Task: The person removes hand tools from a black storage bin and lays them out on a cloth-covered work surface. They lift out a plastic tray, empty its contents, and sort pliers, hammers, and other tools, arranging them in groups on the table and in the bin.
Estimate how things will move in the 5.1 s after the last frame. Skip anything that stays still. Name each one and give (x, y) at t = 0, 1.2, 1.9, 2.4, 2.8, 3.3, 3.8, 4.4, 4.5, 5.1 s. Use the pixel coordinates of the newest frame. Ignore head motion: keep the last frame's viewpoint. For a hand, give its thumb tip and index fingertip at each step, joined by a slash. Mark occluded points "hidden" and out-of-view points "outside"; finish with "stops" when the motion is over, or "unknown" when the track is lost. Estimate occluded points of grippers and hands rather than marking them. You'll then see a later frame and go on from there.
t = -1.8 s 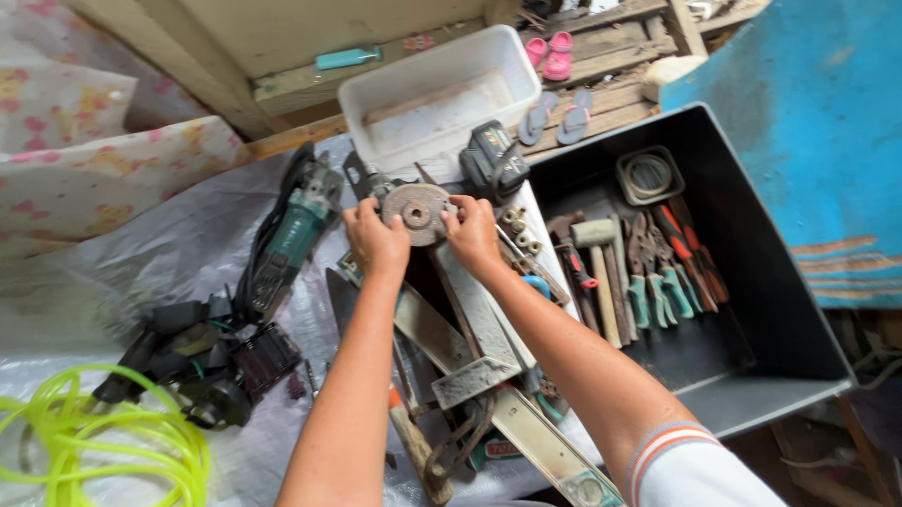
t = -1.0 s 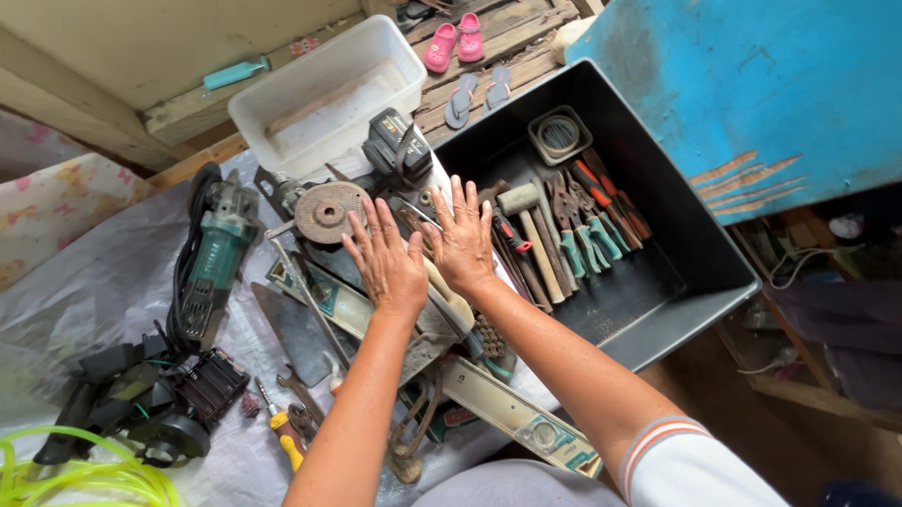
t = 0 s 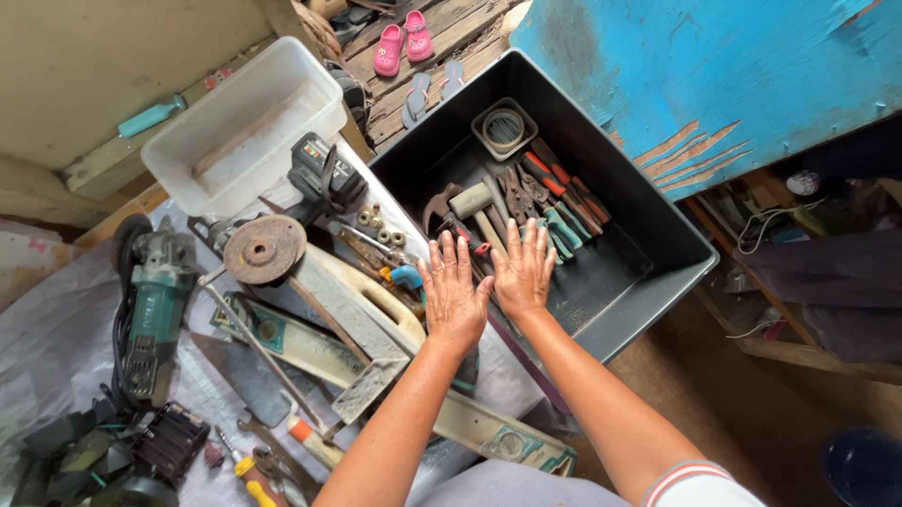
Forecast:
small plastic tub of nails with tape roll: (505, 128) (505, 128) (501, 133) (522, 148) (532, 205) (466, 244) (350, 323) (226, 418) (213, 433) outside
left hand: (493, 280)/(459, 237) (528, 201)/(507, 177) (488, 158)/(486, 165) (508, 176)/(502, 184) (507, 228)/(500, 238) (441, 279)/(431, 290) (327, 378)/(320, 392) (201, 490)/(196, 506) (187, 502)/outside outside
right hand: (493, 252)/(513, 220) (572, 210)/(595, 186) (570, 208)/(590, 186) (570, 188)/(592, 163) (563, 191)/(562, 181) (499, 218)/(493, 208) (370, 295)/(367, 286) (225, 399)/(222, 385) (213, 414)/(211, 398) (204, 500)/(207, 491)

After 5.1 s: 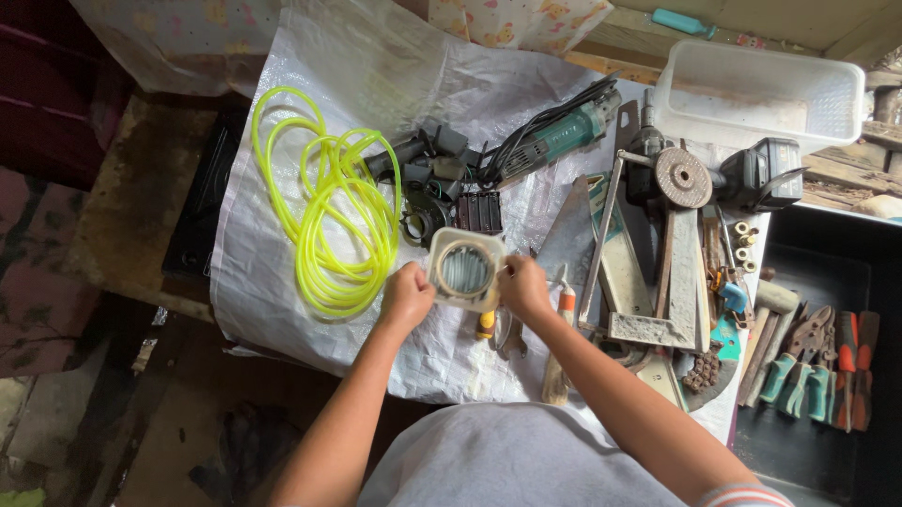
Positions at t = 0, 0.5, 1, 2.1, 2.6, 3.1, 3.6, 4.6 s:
left hand: (428, 283)/(422, 284) (427, 301)/(419, 302) (436, 290)/(423, 268) (609, 267)/(584, 220) (664, 282)/(647, 230) (711, 306)/(701, 251) (729, 320)/(722, 263) (818, 379)/(828, 326)
right hand: (504, 270)/(502, 267) (486, 294)/(491, 285) (507, 300)/(514, 276) (615, 285)/(647, 254) (670, 290)/(711, 265) (710, 305)/(753, 286) (730, 319)/(773, 303) (821, 382)/(861, 386)

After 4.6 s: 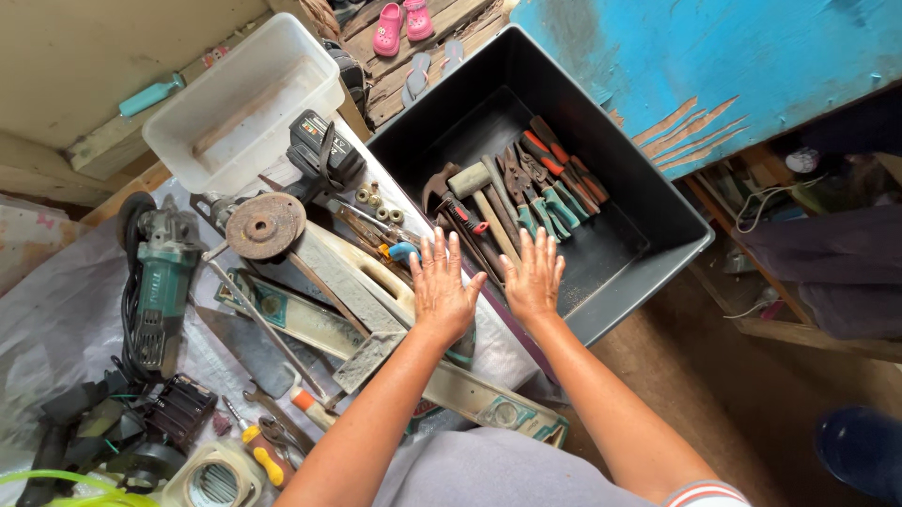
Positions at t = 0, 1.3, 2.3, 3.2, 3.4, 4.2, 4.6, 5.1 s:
claw hammer with red and black grip: (457, 208) (450, 214) (443, 210) (465, 206) (446, 221) (263, 376) (188, 444) (174, 462)
pale mallet with wooden handle: (481, 203) (475, 208) (475, 204) (504, 199) (496, 195) (325, 273) (215, 355) (178, 402)
left hand: (484, 276)/(450, 234) (479, 234)/(454, 230) (465, 214)/(445, 225) (481, 220)/(486, 232) (464, 239)/(456, 241) (287, 404)/(275, 392) (216, 469)/(205, 465) (196, 474)/(182, 480)
right hand: (503, 258)/(526, 229) (505, 255)/(510, 240) (499, 247)/(512, 229) (521, 232)/(512, 248) (514, 235)/(506, 256) (354, 342)/(372, 337) (251, 421)/(280, 399) (215, 458)/(239, 438)

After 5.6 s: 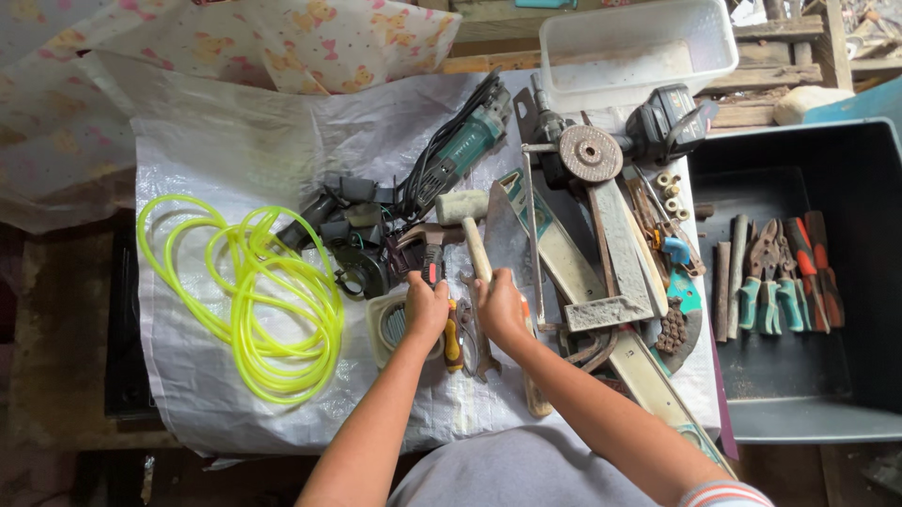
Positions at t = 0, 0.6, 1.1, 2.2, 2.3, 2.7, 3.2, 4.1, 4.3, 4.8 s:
rusty all-metal claw hammer: (703, 211) (703, 211) (703, 211) (703, 211) (703, 211) (703, 211) (689, 234) (688, 232) (699, 229) (769, 209)
left hand: (443, 281)/(425, 276) (462, 290)/(437, 276) (541, 265)/(516, 224) (715, 299)/(693, 230) (728, 302)/(707, 233) (752, 297)/(732, 237) (736, 287)/(715, 238) (731, 289)/(709, 242) (731, 286)/(709, 242) (757, 232)/(744, 204)
right hand: (480, 278)/(495, 276) (478, 302)/(484, 275) (543, 269)/(566, 229) (698, 269)/(733, 248) (714, 273)/(750, 254) (723, 296)/(754, 282) (690, 295)/(703, 287) (700, 277)/(704, 287) (714, 270)/(714, 288) (780, 269)/(761, 293)

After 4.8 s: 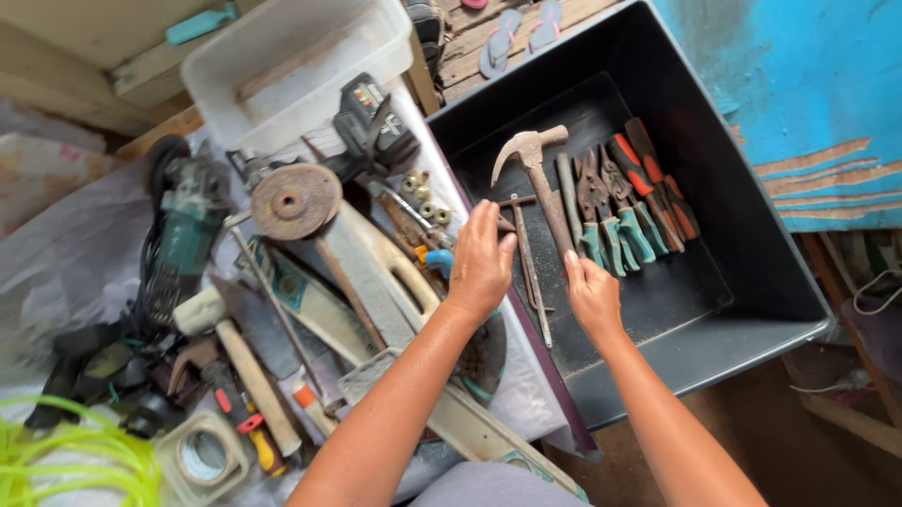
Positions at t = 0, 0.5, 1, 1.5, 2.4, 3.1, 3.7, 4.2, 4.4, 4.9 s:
rusty all-metal claw hammer: (540, 183) (397, 258) (304, 334) (303, 327) stops
thin metal T-shaped tool and file: (527, 256) (527, 256) (527, 256) (527, 256) (527, 256) (527, 256) (527, 256) (527, 256) (527, 235) (528, 248)
left hand: (511, 237)/(491, 205) (342, 286)/(307, 264) (268, 342)/(235, 326) (295, 344)/(257, 326) (372, 331)/(328, 294) (466, 292)/(437, 244) (521, 275)/(501, 228) (515, 236)/(510, 223) (509, 242)/(502, 222) (506, 233)/(498, 219)
right hand: (568, 253)/(565, 281) (464, 341)/(474, 357) (381, 377)/(413, 378) (372, 376)/(391, 356) (370, 349)/(367, 303) (468, 296)/(483, 250) (559, 277)/(587, 245) (540, 279)/(552, 264) (531, 282)/(543, 271) (528, 287)/(540, 284)

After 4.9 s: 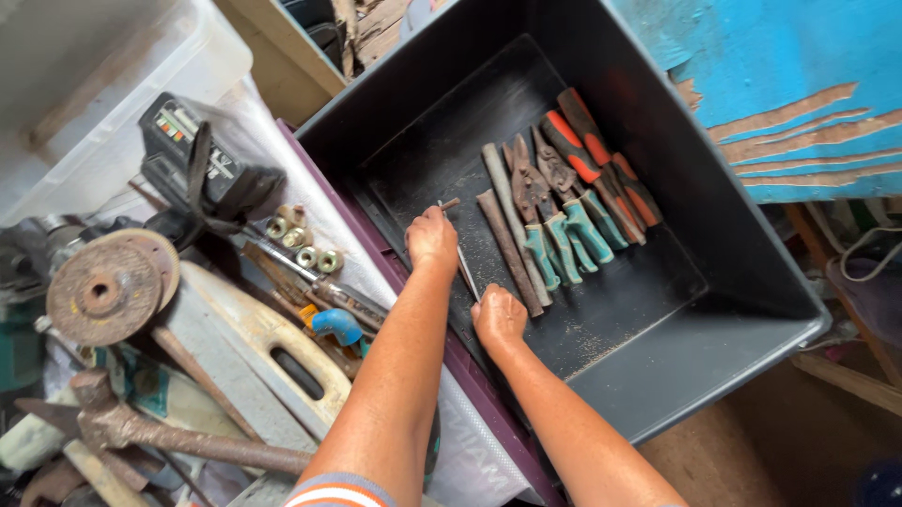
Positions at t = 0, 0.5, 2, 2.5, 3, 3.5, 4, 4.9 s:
thin metal T-shaped tool and file: (464, 265) (466, 256) outside outside outside (64, 470) (75, 388) (164, 330)
short rusty metal chisel: hidden (412, 238) (144, 476) (148, 505) (160, 495) (160, 502) outside hidden
left hand: (441, 243)/(432, 225) (448, 256)/(441, 233) (150, 498)/(121, 460) outside/(127, 485) (168, 506)/(178, 499) outside/(181, 500) outside outside/(139, 498)
right hand: (476, 305)/(490, 300) (493, 290)/(504, 286) (205, 486)/(245, 459) outside/(232, 497) outside outside/(190, 487) (118, 427)/(160, 404) (196, 404)/(149, 359)

